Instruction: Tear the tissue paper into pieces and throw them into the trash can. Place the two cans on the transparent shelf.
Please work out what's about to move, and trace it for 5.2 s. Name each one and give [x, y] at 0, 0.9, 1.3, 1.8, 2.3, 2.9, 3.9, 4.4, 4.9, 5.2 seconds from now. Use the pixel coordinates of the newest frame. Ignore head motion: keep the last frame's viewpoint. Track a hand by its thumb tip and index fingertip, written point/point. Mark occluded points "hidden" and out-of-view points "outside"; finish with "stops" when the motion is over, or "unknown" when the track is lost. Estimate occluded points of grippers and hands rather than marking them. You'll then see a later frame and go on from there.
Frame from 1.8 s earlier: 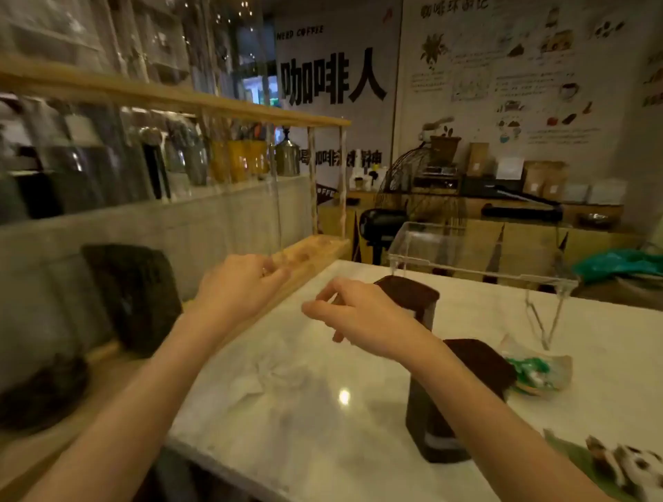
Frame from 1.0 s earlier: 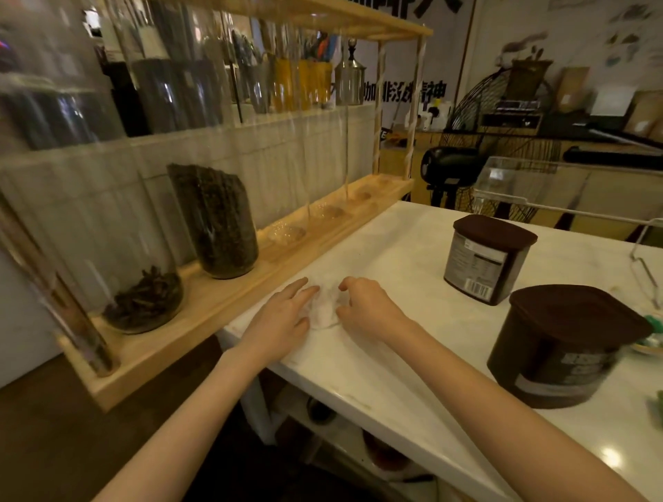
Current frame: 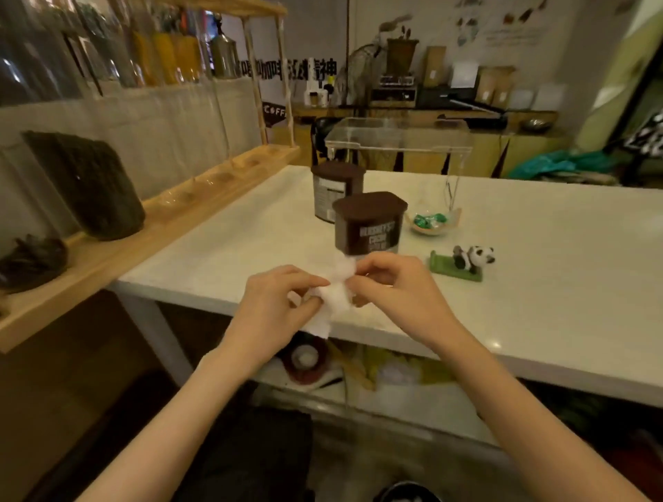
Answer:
white tissue paper: [331, 295] outside outside outside outside hidden hidden hidden hidden hidden
brown Hershey's cocoa can: [369, 225] [369, 225] [369, 225] [369, 225] [369, 225] [369, 225] [371, 189] [354, 67] [358, 95] [357, 105]
left hand: [320, 296]/[330, 281] outside outside outside [466, 472]/[463, 454] [422, 275]/[407, 240] [368, 208]/[366, 171] [364, 70]/[352, 52] [372, 103]/[348, 96] [370, 111]/[344, 104]
right hand: [348, 282]/[344, 282] outside outside outside [480, 482]/[472, 463] [479, 309]/[468, 295] [395, 187]/[387, 178] [379, 57]/[380, 54] [379, 93]/[377, 85] [376, 103]/[376, 101]

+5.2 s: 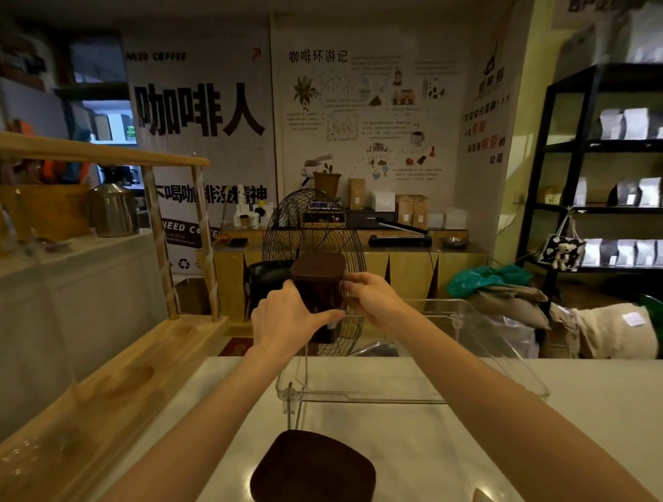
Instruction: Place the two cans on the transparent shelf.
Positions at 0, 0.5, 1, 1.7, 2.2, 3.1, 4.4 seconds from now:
brown Hershey's cocoa can: [313, 476] [313, 476] [313, 476] [313, 476] outside [373, 469] [370, 304]
left hand: [345, 308]/[298, 292] [342, 305]/[296, 289] [340, 312]/[290, 291] outside/[255, 430] outside/[293, 473] outside/[366, 405] [378, 296]/[354, 292]
right hand: [346, 287]/[343, 278] [344, 290]/[338, 276] [355, 326]/[352, 305] outside/[372, 474] outside/[345, 486] outside/[394, 404] [380, 316]/[390, 299]

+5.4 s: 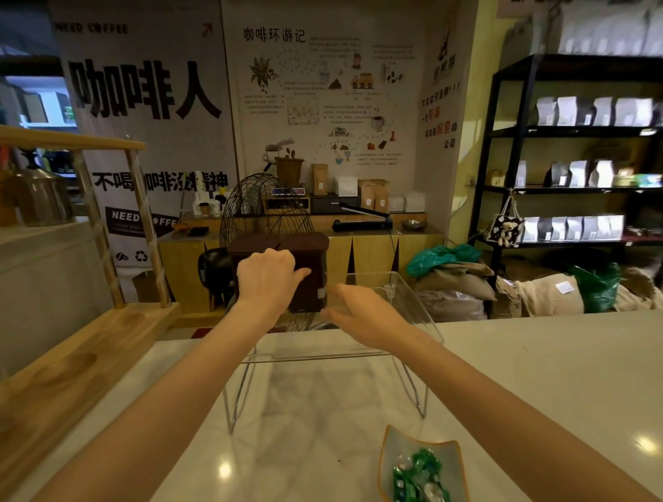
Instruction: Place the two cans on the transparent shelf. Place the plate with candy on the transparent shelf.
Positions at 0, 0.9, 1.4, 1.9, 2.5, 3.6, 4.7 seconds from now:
small plate with green candy: [421, 472] [421, 472] [421, 480] [438, 440] [396, 290] [379, 283] [375, 281]
left hand: [312, 263]/[282, 272] outside/[392, 433] [403, 493]/outside [426, 458]/[426, 471] [385, 286]/[391, 306] [375, 280]/[373, 293] [498, 467]/[468, 390]
right hand: [319, 309]/[323, 292] [470, 487]/[466, 442] [457, 497]/[449, 486] [479, 450]/[473, 447] [426, 289]/[419, 293] [404, 267]/[398, 267] outside/[517, 490]

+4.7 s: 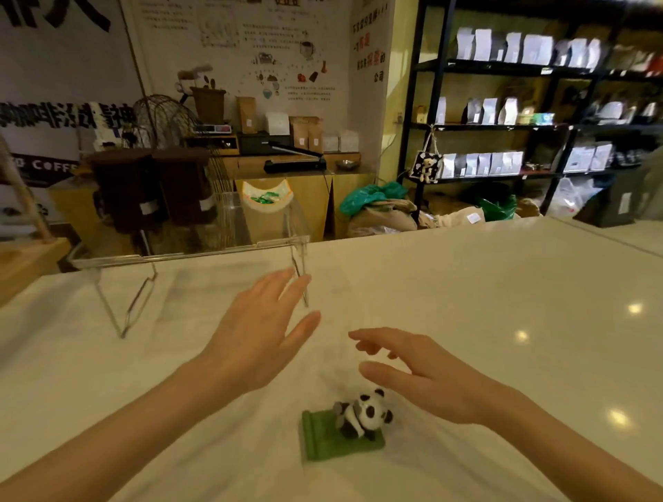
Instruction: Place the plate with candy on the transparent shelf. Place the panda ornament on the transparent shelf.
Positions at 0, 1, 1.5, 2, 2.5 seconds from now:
panda ornament on green base: [349, 424] [349, 416] [293, 262] [274, 202] [277, 209]
left hand: [322, 308]/[313, 263] [340, 453]/[322, 397] [272, 285]/[273, 258] [258, 218]/[258, 203] [264, 221]/[263, 212]
right hand: [359, 363]/[340, 325] [368, 419]/[347, 386] [308, 261]/[294, 234] [284, 200]/[280, 177] [287, 202]/[283, 184]

